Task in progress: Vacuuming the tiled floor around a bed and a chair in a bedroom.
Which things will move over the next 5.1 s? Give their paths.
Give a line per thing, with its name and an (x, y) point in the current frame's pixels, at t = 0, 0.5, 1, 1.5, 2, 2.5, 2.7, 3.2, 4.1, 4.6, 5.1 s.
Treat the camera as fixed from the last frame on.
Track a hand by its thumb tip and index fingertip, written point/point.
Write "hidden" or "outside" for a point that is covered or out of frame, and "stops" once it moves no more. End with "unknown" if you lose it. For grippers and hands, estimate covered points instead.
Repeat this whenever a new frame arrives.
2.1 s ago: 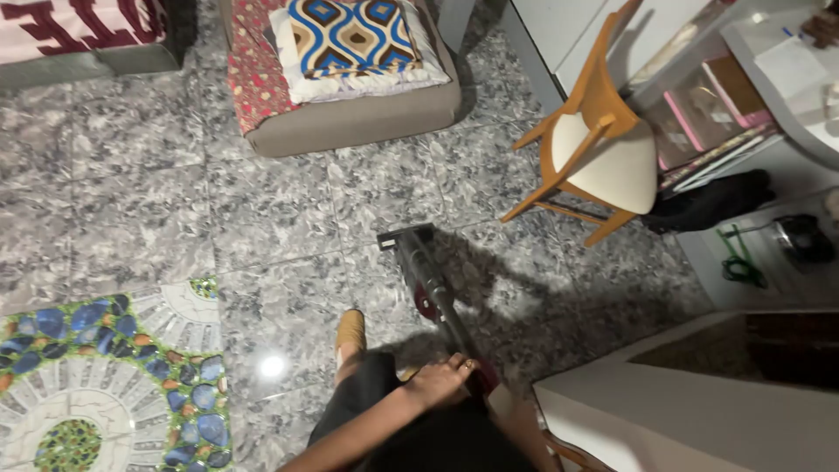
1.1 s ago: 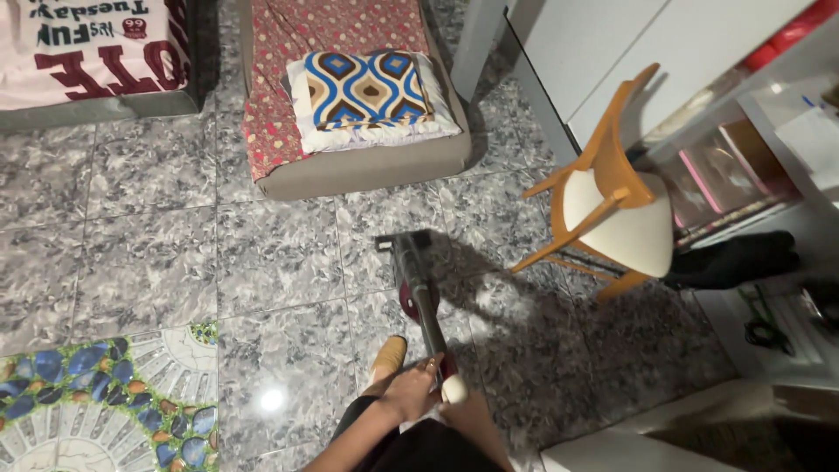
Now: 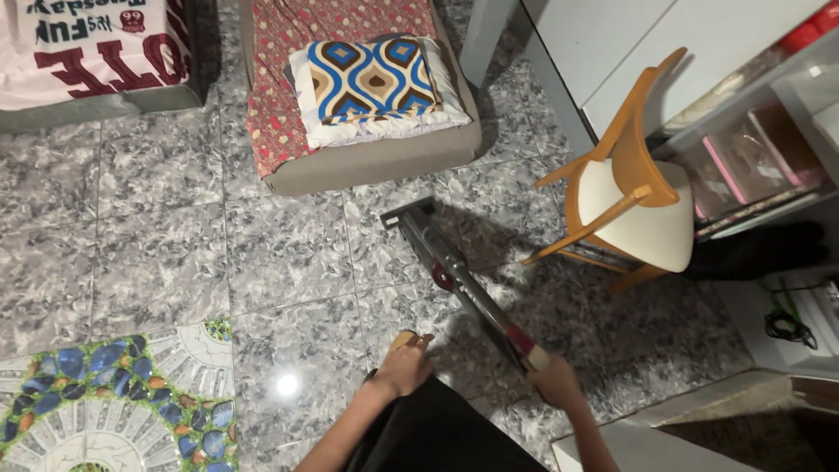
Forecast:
gray and red stick vacuum cleaner: (452, 266) (468, 338) (468, 344) (458, 280) (459, 225) (481, 264) (495, 292) (511, 351) (511, 275) (490, 196) (512, 231)
left hand: (432, 366)/(429, 333) (477, 441)/(475, 413) (479, 431)/(484, 407) (452, 383)/(455, 358) (435, 363)/(434, 345) (458, 374)/(457, 352) (488, 397)/(489, 365) (554, 466)/(580, 442) (548, 368)/(563, 352) (528, 277)/(540, 252) (567, 325)/(578, 309)
right hand: (528, 372)/(534, 366) outside/(550, 468) unknown

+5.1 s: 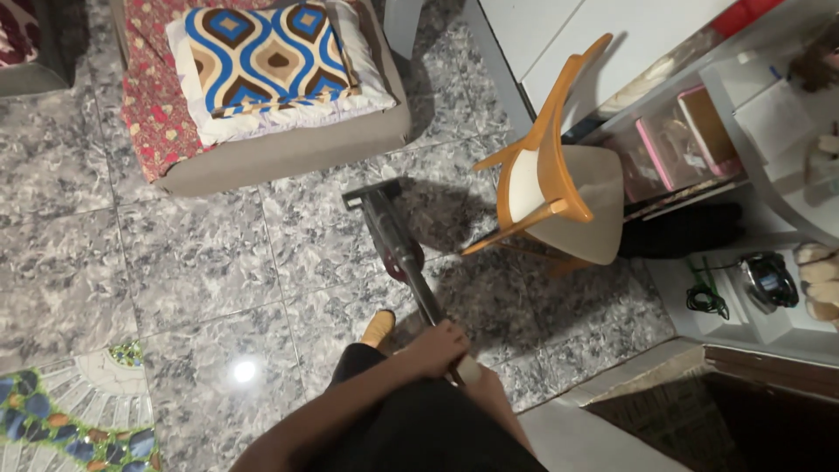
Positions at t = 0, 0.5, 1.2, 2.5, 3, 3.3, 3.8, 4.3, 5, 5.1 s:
gray and red stick vacuum cleaner: (405, 258) (453, 325) (454, 315) (332, 323) (384, 345) (396, 363) (366, 348) (319, 307) (329, 303) (340, 308)
left hand: (454, 366)/(465, 348) (550, 437)/(569, 419) (573, 336)/(575, 309) (427, 372)/(417, 345) (491, 395)/(495, 383) (513, 417)/(515, 411) (475, 409)/(479, 382) (406, 357)/(398, 322) (423, 364)/(409, 323) (436, 369)/(421, 324)
right hand: (450, 374)/(463, 369) (563, 444)/(562, 431) (602, 352)/(585, 327) (435, 405)/(435, 380) (503, 416)/(508, 403) (540, 457)/(544, 430) (492, 434)/(502, 409) (408, 382)/(420, 355) (439, 361)/(441, 337) (452, 368)/(453, 346)

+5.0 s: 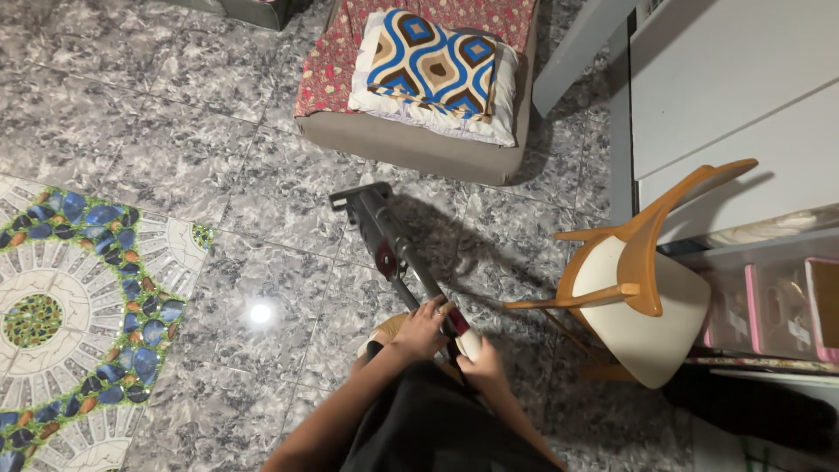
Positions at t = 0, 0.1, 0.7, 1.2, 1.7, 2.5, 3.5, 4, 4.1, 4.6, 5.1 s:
gray and red stick vacuum cleaner: (397, 252) (403, 261) (399, 278) (352, 229) (319, 201) (350, 301) (315, 262) (299, 191) (297, 186) (276, 210) (281, 266)
left hand: (447, 342)/(453, 301) (456, 352)/(462, 307) (457, 372)/(460, 322) (415, 299)/(401, 259) (362, 296)/(356, 257) (388, 415)/(405, 377) (318, 357)/(325, 308) (270, 323)/(277, 293) (266, 320)/(273, 292) (247, 303)/(259, 272) (274, 370)/(298, 327)
right hand: (460, 352)/(470, 335) (468, 364)/(477, 348) (464, 380)/(476, 369) (419, 307)/(425, 291) (370, 287)/(374, 275) (388, 439)/(397, 422) (319, 375)/(326, 363) (294, 269)/(303, 263) (290, 263)/(300, 257) (283, 321)/(291, 313) (273, 384)/(299, 385)

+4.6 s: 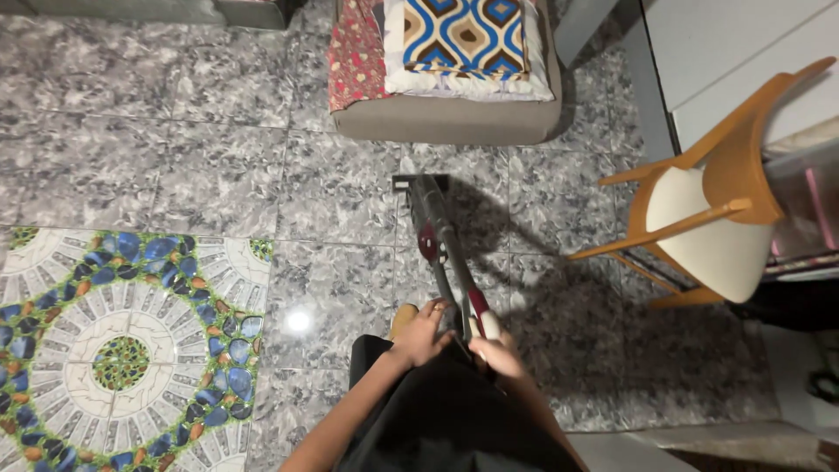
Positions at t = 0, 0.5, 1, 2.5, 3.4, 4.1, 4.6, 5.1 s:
gray and red stick vacuum cleaner: (440, 237) (448, 289) (444, 269) (397, 242) (471, 220) (469, 296) (456, 298) (466, 258)
left hand: (454, 334)/(451, 301) (485, 389)/(493, 344) (457, 357)/(470, 317) (340, 349)/(346, 316) (439, 311)/(442, 300) (489, 373)/(492, 333) (480, 386)/(498, 358) (485, 350)/(482, 305)
right hand: (473, 341)/(474, 332) (487, 402)/(501, 397) (446, 378)/(456, 369) (341, 311)/(344, 313) (476, 300)/(480, 305) (531, 422)/(543, 415) (514, 433)/(522, 416) (547, 352)/(547, 337)

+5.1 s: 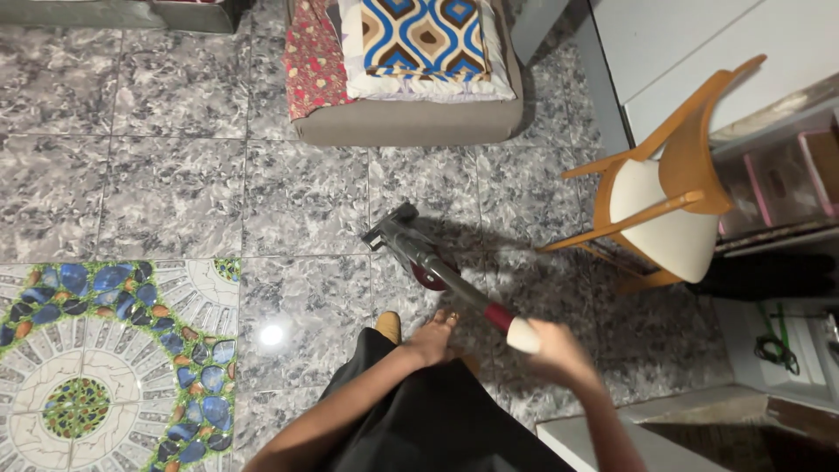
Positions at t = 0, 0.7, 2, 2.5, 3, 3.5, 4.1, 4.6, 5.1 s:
gray and red stick vacuum cleaner: (438, 267) (456, 224) (227, 157) (193, 144) (246, 184) (216, 160) (154, 93) (162, 112) (160, 104)
left hand: (464, 355)/(456, 311) (470, 308)/(459, 282) (307, 239)/(291, 225) (267, 224)/(246, 188) (319, 233)/(316, 206) (280, 213)/(272, 177) (225, 159)/(215, 156) (230, 180)/(224, 173) (226, 168)/(227, 172)
right hand: (523, 351)/(522, 337) (600, 266)/(583, 249) (323, 224)/(321, 216) (259, 198)/(268, 206) (334, 232)/(335, 236) (292, 221)/(292, 226) (222, 119)/(217, 150) (247, 153)/(236, 172) (227, 157)/(230, 167)

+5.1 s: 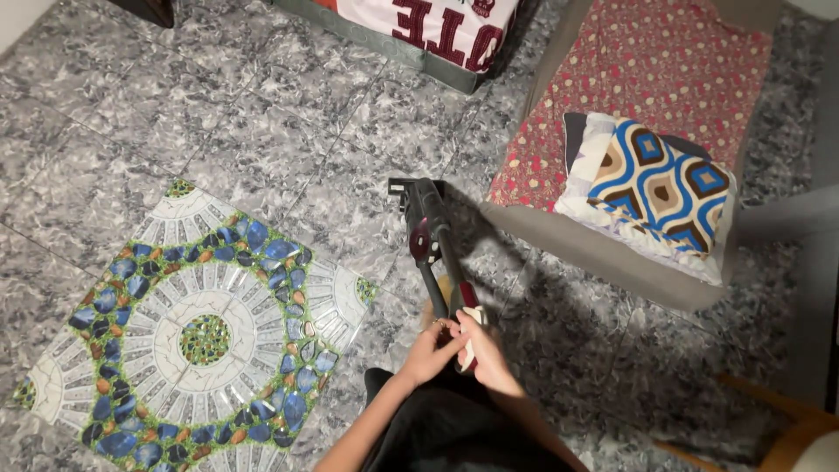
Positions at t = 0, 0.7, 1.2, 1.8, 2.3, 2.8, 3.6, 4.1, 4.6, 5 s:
gray and red stick vacuum cleaner: (431, 240) (436, 156) (434, 195) (477, 302) (497, 301) (444, 231) (407, 213) (442, 271) (476, 274) (425, 230)
left hand: (464, 339)/(458, 332) (406, 290)/(402, 287) (422, 326)/(418, 318) (463, 361)/(456, 348) (455, 353)/(445, 343) (447, 349)/(441, 336) (431, 339)/(415, 326) (434, 356)/(413, 343) (438, 336)/(426, 331) (458, 299)/(450, 294)
right hand: (463, 315)/(458, 321) (451, 209)/(455, 215) (459, 272)/(461, 285) (586, 387)/(582, 410) (642, 355)/(625, 371) (540, 267)/(534, 291) (476, 274)/(466, 294) (550, 345)/(548, 367) (621, 304)/(627, 331) (534, 234)/(541, 259)

